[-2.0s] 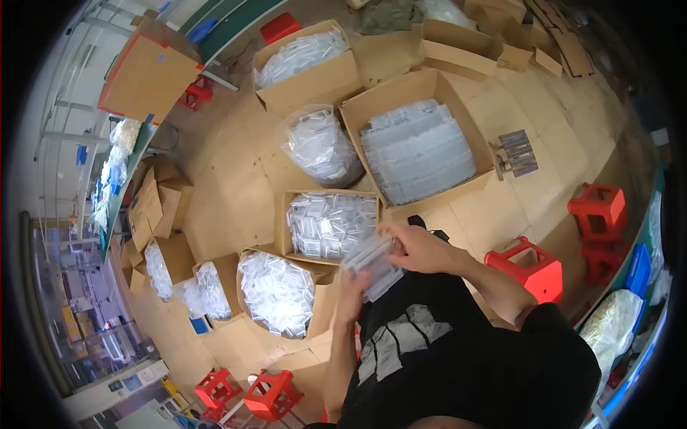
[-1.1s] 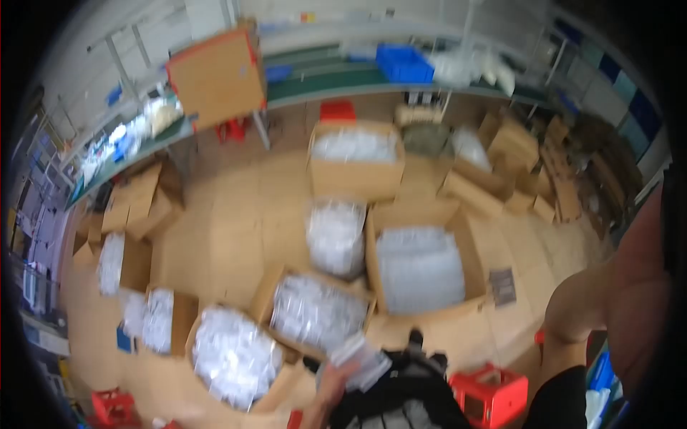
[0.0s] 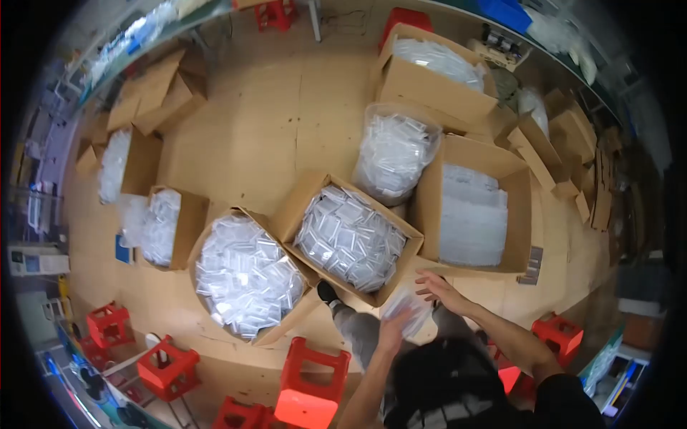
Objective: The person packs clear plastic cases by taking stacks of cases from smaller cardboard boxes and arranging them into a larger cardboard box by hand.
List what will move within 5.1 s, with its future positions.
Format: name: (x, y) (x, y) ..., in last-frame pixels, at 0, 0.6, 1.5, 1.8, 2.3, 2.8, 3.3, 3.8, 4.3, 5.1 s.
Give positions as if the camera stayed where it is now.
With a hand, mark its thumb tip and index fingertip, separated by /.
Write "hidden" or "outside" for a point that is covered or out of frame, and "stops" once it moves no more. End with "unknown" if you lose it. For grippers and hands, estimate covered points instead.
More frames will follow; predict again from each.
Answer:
stack of clear plastic cases: (407, 312) (356, 306) (445, 271) (458, 279) (424, 270) (393, 288) (362, 328) (367, 314) (515, 318) (533, 365)
left hand: (408, 312)/(407, 300) (356, 305)/(353, 298) (430, 279)/(427, 273) (451, 279)/(450, 277) (422, 267)/(420, 262) (386, 295)/(394, 291) (361, 328)/(359, 323) (369, 317)/(369, 312) (506, 321)/(500, 299) (515, 368)/(512, 354)
right hand: (426, 283)/(418, 273) (367, 270)/(366, 262) (465, 284)/(464, 274) (470, 301)/(469, 292) (485, 291)/(480, 286) (407, 320)/(394, 304) (365, 269)/(368, 251) (385, 263)/(385, 258) (541, 308)/(539, 295) (554, 363)/(566, 334)

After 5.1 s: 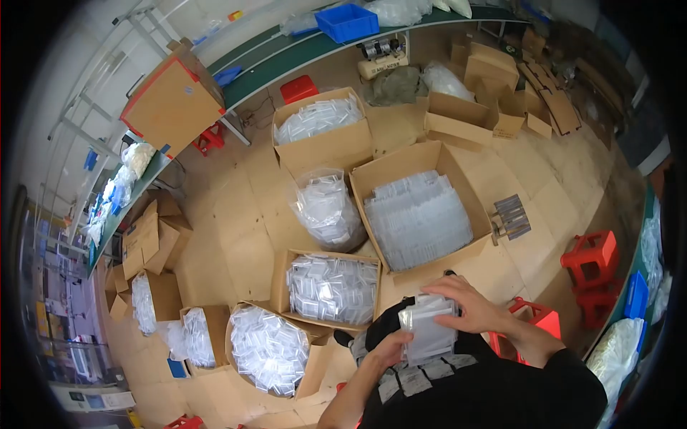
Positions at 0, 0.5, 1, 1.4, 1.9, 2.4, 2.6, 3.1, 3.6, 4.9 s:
stack of clear plastic cases: (428, 327) (420, 320) (419, 311) (416, 321) (411, 318) (391, 330) (368, 330) (335, 339) (343, 307) (391, 292)
left hand: (409, 335)/(428, 323) (396, 333)/(408, 317) (396, 325)/(409, 304) (391, 324)/(417, 316) (404, 329)/(421, 311) (395, 333)/(411, 312) (356, 344)/(372, 324) (327, 344)/(340, 332) (336, 307)/(343, 301) (370, 306)/(393, 281)
right hand: (439, 319)/(428, 289) (445, 280)/(437, 269) (472, 265)/(464, 245) (413, 306)/(410, 285) (406, 310)/(396, 287) (380, 319)/(365, 305) (340, 275)/(339, 277) (352, 302)/(354, 287) (355, 288)/(351, 283) (409, 293)/(417, 282)

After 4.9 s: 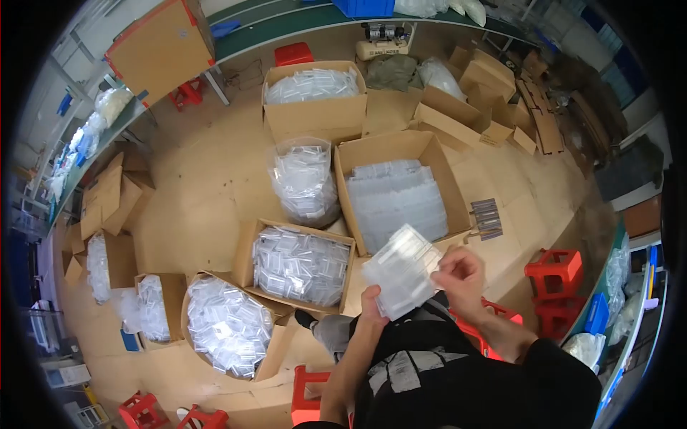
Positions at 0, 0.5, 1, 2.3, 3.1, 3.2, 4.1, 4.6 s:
stack of clear plastic cases: (403, 273) (424, 304) (433, 320) (516, 269) (520, 183) (535, 180) (421, 151) (419, 178)
left hand: (375, 287)/(394, 262) (405, 311)/(416, 290) (420, 320)/(431, 307) (516, 291)/(500, 269) (531, 189)/(510, 184) (541, 189)/(522, 184) (442, 176)/(429, 183) (421, 183)/(410, 185)
right hand: (431, 275)/(441, 264) (445, 320)/(448, 281) (442, 339)/(446, 287) (524, 261)/(506, 231) (530, 189)/(518, 166) (545, 178)/(528, 149) (426, 148)/(417, 146) (416, 176)/(413, 177)

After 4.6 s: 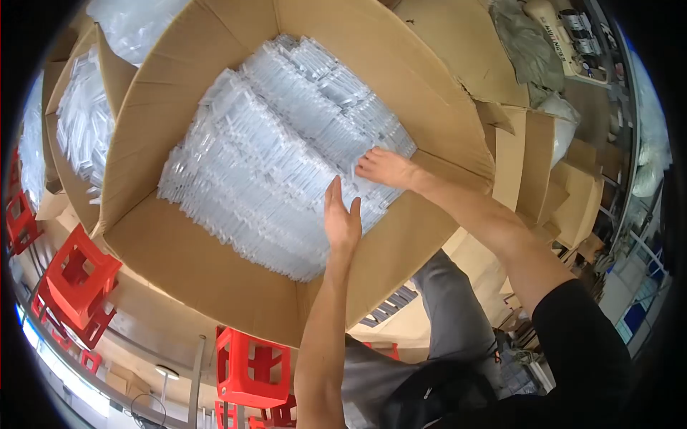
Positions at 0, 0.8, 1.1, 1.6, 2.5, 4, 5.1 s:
stack of clear plastic cases: (370, 182) (383, 166) (382, 166) (382, 164) (380, 165) (377, 174) (378, 175)
left hand: (355, 200)/(334, 178) (368, 187)/(363, 170) (366, 181)/(361, 163) (371, 181)/(359, 157) (376, 179)/(363, 155) (355, 187)/(358, 174) (342, 225)/(346, 205)
right hand: (371, 172)/(365, 168) (403, 177)/(385, 138) (396, 176)/(383, 141) (401, 176)/(391, 140) (394, 181)/(393, 143) (369, 155)/(377, 142) (373, 149)/(383, 135)

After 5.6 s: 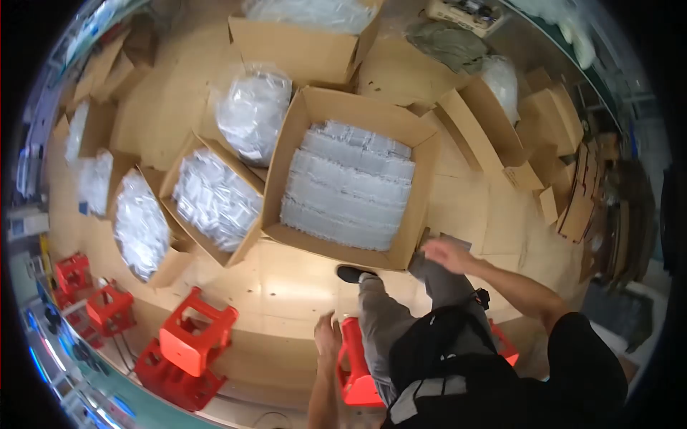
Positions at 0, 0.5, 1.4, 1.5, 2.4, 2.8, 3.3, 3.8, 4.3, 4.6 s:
stack of clear plastic cases: hidden hidden hidden hidden (194, 230) (195, 239) (200, 233) (201, 231) (213, 235) (188, 245)
left hand: (335, 320)/(333, 311) (273, 342)/(272, 338) (202, 254)/(206, 251) (196, 241)/(203, 239) (189, 241)/(196, 235) (192, 254)/(205, 245) (193, 236)/(205, 234) (193, 228)/(209, 229) (205, 231)/(223, 237) (179, 243)/(195, 242)
right hand: (429, 256)/(424, 251) (364, 301)/(364, 289) (219, 221)/(233, 209) (217, 218)/(229, 210) (186, 234)/(201, 226) (191, 233)/(207, 230) (204, 227)/(218, 223) (232, 218)/(235, 208) (204, 250)/(207, 241) (220, 235)/(222, 229)

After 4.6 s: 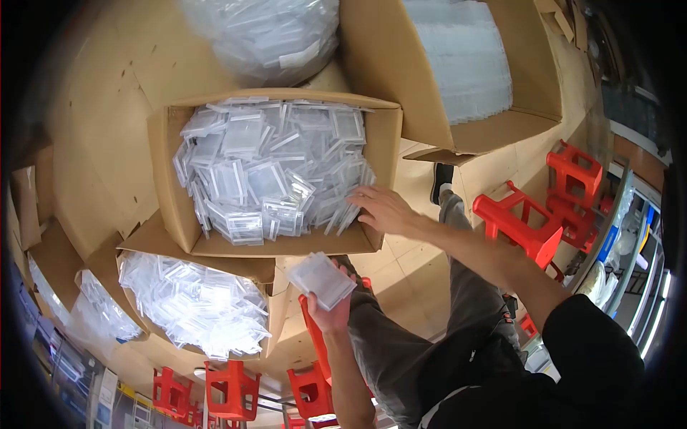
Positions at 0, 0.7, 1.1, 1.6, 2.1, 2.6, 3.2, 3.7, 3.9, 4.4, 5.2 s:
stack of clear plastic cases: (321, 280) (359, 229) (358, 232) (347, 246) (348, 224) (316, 208) (316, 206) (331, 196) (338, 195) (339, 199) (341, 202)
left hand: (308, 293)/(321, 262) (344, 259)/(350, 224) (352, 259)/(354, 222) (316, 245)/(344, 225) (309, 233)/(324, 203) (286, 229)/(309, 184) (294, 218)/(312, 173) (311, 200)/(322, 168) (320, 197)/(332, 170) (352, 210)/(342, 174) (317, 196)/(335, 168)
right hand: (360, 216)/(354, 205) (403, 206)/(397, 211) (400, 234)/(393, 235) (356, 238)/(345, 228) (356, 219)/(341, 204) (417, 276)/(395, 240) (363, 245)/(328, 220) (351, 216)/(314, 201) (355, 216)/(321, 203) (362, 214)/(328, 207) (362, 219)/(328, 205)

